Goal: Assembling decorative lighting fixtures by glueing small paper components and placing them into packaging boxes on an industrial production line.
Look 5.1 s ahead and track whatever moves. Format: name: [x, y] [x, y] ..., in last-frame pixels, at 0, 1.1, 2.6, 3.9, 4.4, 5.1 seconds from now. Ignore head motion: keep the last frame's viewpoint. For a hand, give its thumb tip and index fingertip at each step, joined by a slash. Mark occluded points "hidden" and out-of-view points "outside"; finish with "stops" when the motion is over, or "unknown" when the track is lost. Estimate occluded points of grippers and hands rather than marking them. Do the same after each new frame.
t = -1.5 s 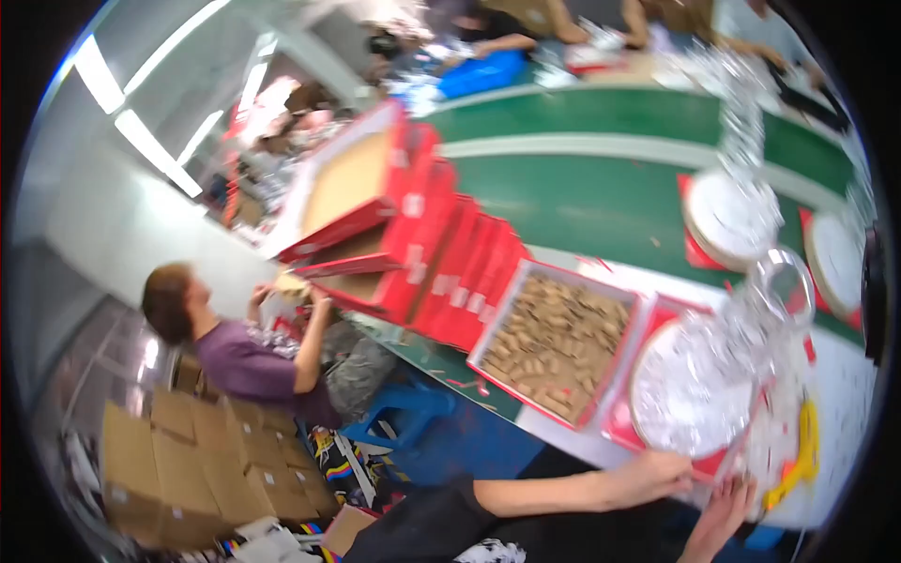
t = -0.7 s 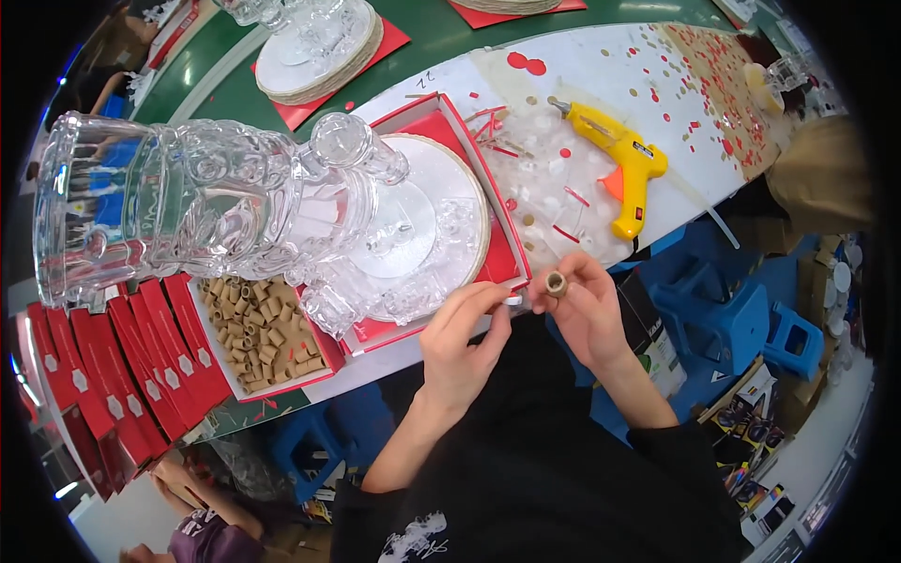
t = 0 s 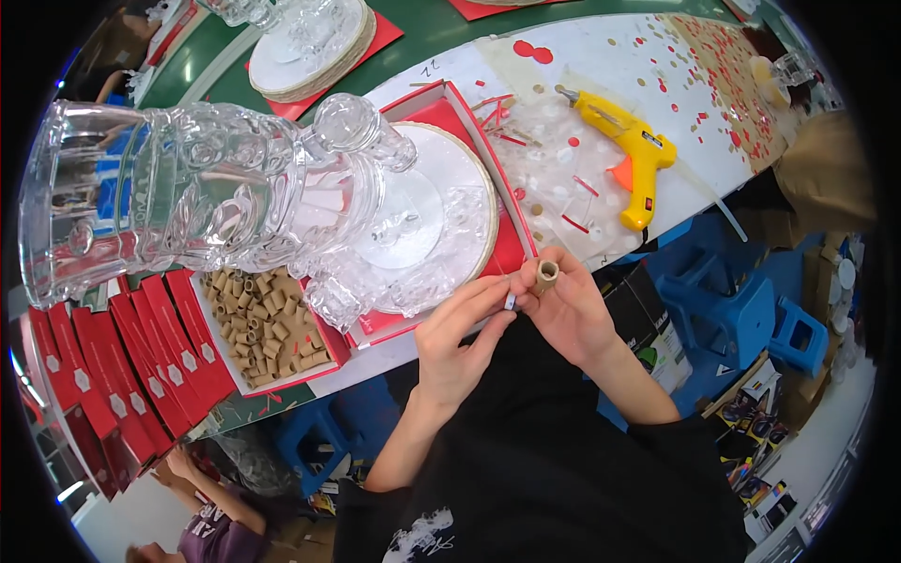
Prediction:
yellow hot glue gun: [635, 142] [635, 142] [694, 207] [638, 287] [641, 295] [681, 218]
small brown paper tube: [546, 274] [528, 295] [508, 277] [504, 280] [505, 281] [511, 267]
small white round cap: [510, 301] [515, 301] [495, 276] [485, 282] [487, 281] [496, 269]
left hand: [504, 313]/[501, 283] [516, 317]/[506, 293] [497, 286]/[489, 266] [487, 289]/[477, 270] [488, 290]/[481, 271] [501, 281]/[487, 269]
right hand: [558, 275]/[543, 268] [547, 291]/[535, 279] [674, 263]/[660, 220] [624, 328]/[618, 315] [626, 335]/[620, 322] [655, 247]/[654, 237]

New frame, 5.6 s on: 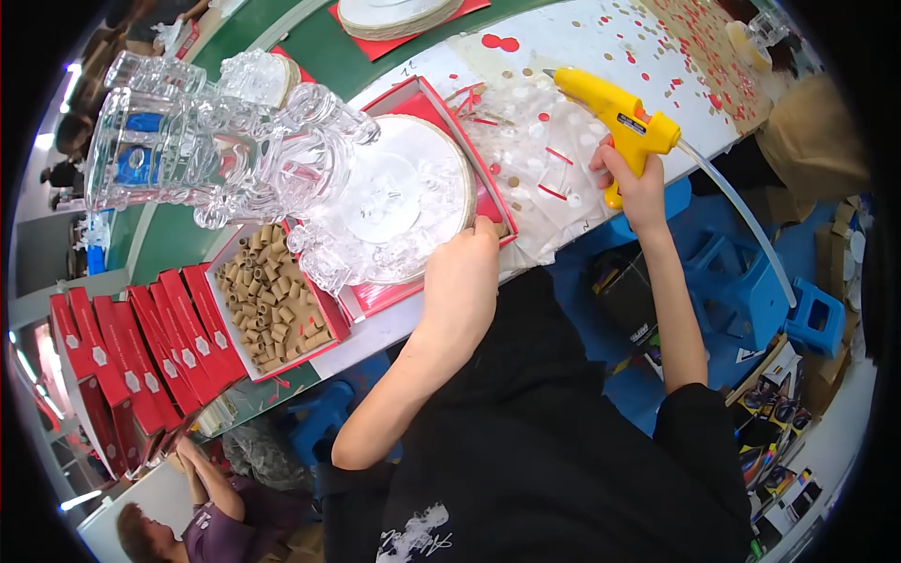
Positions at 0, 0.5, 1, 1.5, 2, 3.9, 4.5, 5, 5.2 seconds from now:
yellow hot glue gun: [628, 118] [632, 120] [630, 115] [628, 115] [670, 135] [688, 111] [448, 164] [450, 163] [471, 150]
clear acrylic nutcracker on round base: [282, 162] [282, 162] [282, 162] [282, 162] outside hidden outside stops
red cardboard tray: [404, 197] [404, 197] [404, 197] [404, 197] [505, 23] hidden outside stops
small brown paper tube: [498, 229] [500, 231] [490, 249] [468, 288] [672, 66] hidden hidden hidden hidden
red cardboard tray: [85, 394] [85, 394] [85, 394] [85, 394] [85, 394] [324, 93] [470, 197] [481, 198] [485, 199]
left hand: [480, 251]/[483, 240] [493, 232]/[487, 230] [509, 232]/[509, 222] [284, 137]/[156, 135] unknown
right hand: [607, 146]/[603, 146] [608, 145]/[606, 142] [611, 141]/[610, 139] [608, 145]/[609, 141] [645, 140]/[641, 135] [659, 124]/[658, 104] [459, 219]/[459, 196] [456, 213]/[463, 201] [482, 203]/[479, 181]

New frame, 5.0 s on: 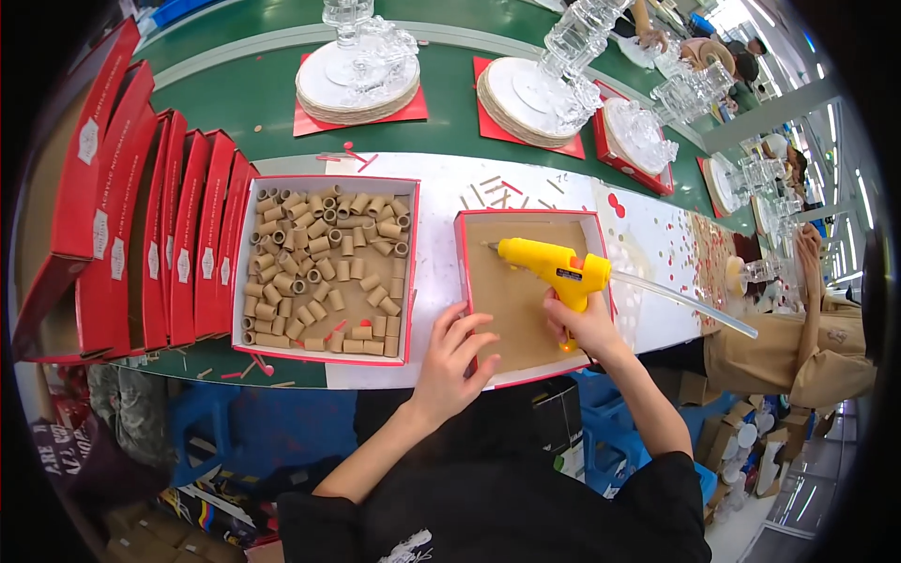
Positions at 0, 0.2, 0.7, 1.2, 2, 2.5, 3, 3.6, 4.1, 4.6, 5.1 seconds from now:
yellow hot glue gun: [563, 267] [577, 268] [634, 266] [623, 299] [612, 322] [580, 365] [643, 358] [649, 349] [670, 287] [667, 277] [667, 277]
red cardboard tray: [532, 296] [532, 297] [531, 295] [530, 297] [528, 297] [530, 295] [526, 294] [518, 283] [539, 297] stops
clear acrylic nutcracker on round base: [355, 45] [355, 45] [355, 45] [355, 45] [355, 45] [355, 45] [355, 45] [355, 45] [355, 45] outside [492, 254]
left hand: [494, 358]/[494, 340] [492, 353]/[494, 339] [486, 350]/[489, 343] [481, 347]/[487, 342] [479, 346]/[487, 340] [479, 344]/[488, 337] [475, 345]/[486, 339] [469, 344]/[481, 335] [329, 33]/[254, 25] outside [463, 257]/[419, 175]
right hand: [546, 304]/[552, 298] [563, 307]/[565, 290] [613, 292]/[615, 294] [606, 330]/[605, 304] [596, 358]/[595, 342] [565, 403]/[568, 392] [623, 394]/[623, 376] [629, 382]/[637, 371] [666, 306]/[658, 315] [654, 311]/[653, 312] [654, 306]/[652, 306]

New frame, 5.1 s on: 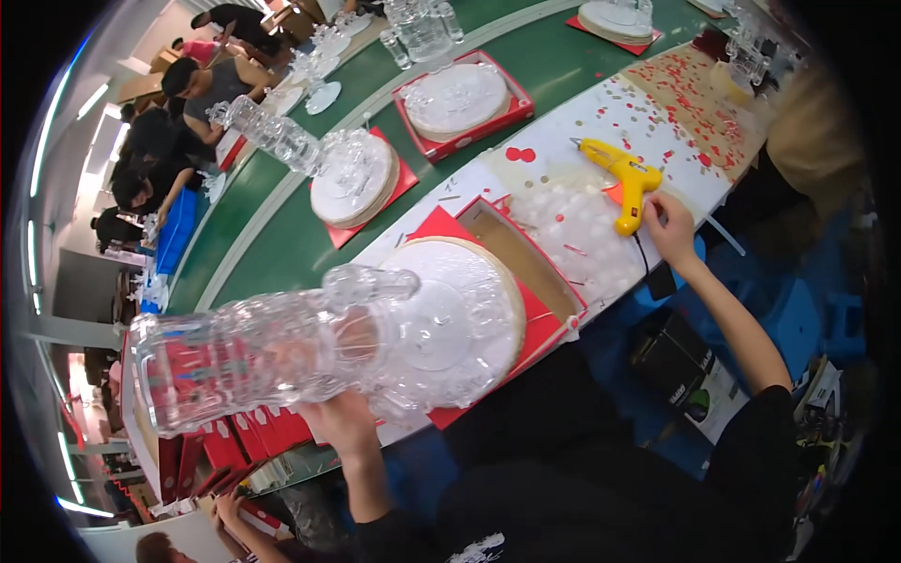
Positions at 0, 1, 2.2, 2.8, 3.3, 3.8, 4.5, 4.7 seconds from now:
red cardboard tray: [507, 289] [507, 289] [507, 289] [507, 289] [507, 289] [464, 340] [422, 306] [402, 309]
clear acrylic nutcracker on round base: [352, 338] [459, 258] [525, 220] [482, 267] [482, 267] [496, 310] [483, 238] [419, 236]
left hand: [306, 367]/[281, 336] [422, 293]/[414, 301] [493, 268]/[472, 253] [436, 351]/[418, 333] [508, 363]/[501, 357] [445, 398]/[434, 388] [379, 419]/[399, 383] [379, 389]/[366, 371]
right hand: [650, 203]/[650, 202] [655, 207]/[657, 207] [541, 219]/[525, 206] [605, 290]/[589, 271] [587, 293]/[577, 283] unknown

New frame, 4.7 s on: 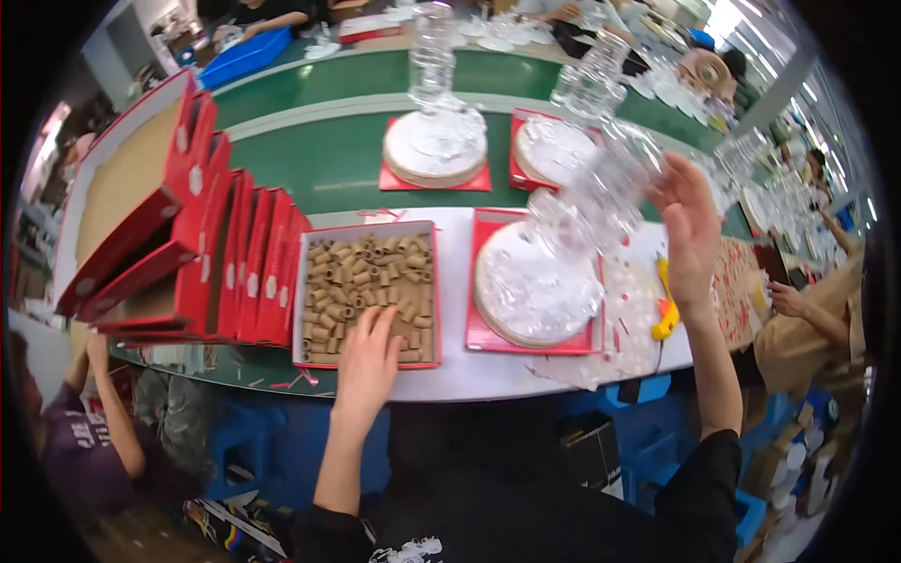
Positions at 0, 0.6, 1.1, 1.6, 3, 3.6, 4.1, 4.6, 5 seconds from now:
yellow hot glue gun: [667, 307] [672, 296] [686, 344] [630, 384] [621, 389] [667, 316] [659, 311] stops
small brown paper tube: hidden [378, 330] [466, 347] [504, 357] [497, 367] [501, 360] [605, 385] [614, 357] [596, 358]
small white round cap: hidden hidden hidden hidden hidden hidden hidden [596, 357] [575, 359]
left hand: [394, 337]/[391, 311] [390, 327]/[387, 314] [465, 362]/[464, 332] [497, 370]/[500, 340] [492, 383]/[493, 352] [500, 369]/[501, 346] [598, 396]/[604, 377] [585, 374]/[597, 344] [571, 367]/[583, 344]
right hand: [657, 215]/[661, 167] [668, 307]/[668, 320] [685, 387]/[660, 349] [625, 430]/[594, 376] [617, 436]/[586, 385] [679, 324]/[668, 322] [609, 394]/[603, 376] [620, 362]/[615, 349] [607, 362]/[597, 349]

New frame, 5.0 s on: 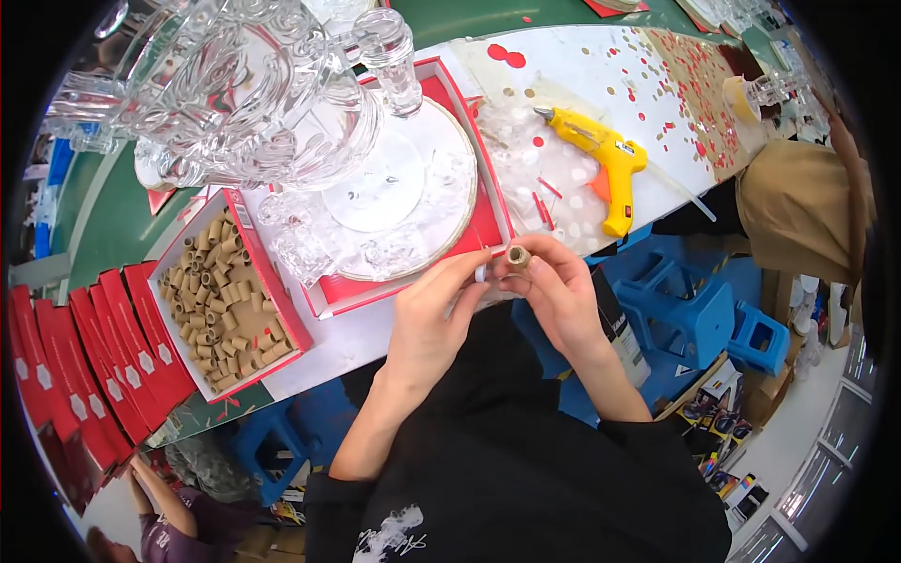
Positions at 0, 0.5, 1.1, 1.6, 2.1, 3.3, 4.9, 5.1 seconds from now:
yellow hot glue gun: [610, 151] [610, 151] [610, 151] [610, 151] [660, 160] [609, 263] [639, 135] [629, 132]
small brown paper tube: [517, 259] [504, 269] [495, 274] [487, 270] [484, 266] [481, 268] [480, 238] hidden
small white round cap: [481, 273] [482, 272] [479, 277] [472, 275] [468, 272] [464, 271] [467, 244] hidden
left hand: [483, 284]/[485, 249] [480, 288]/[474, 259] [478, 290]/[473, 262] [467, 282]/[465, 260] [472, 283]/[466, 258] [468, 284]/[463, 257] [473, 253]/[459, 250] [476, 245]/[468, 243]
right hand: [536, 261]/[516, 243] [518, 280]/[514, 254] [510, 284]/[505, 261] [638, 201]/[646, 185] [651, 221]/[641, 194] [604, 305]/[586, 266] [621, 161]/[615, 153] [611, 152]/[606, 144]

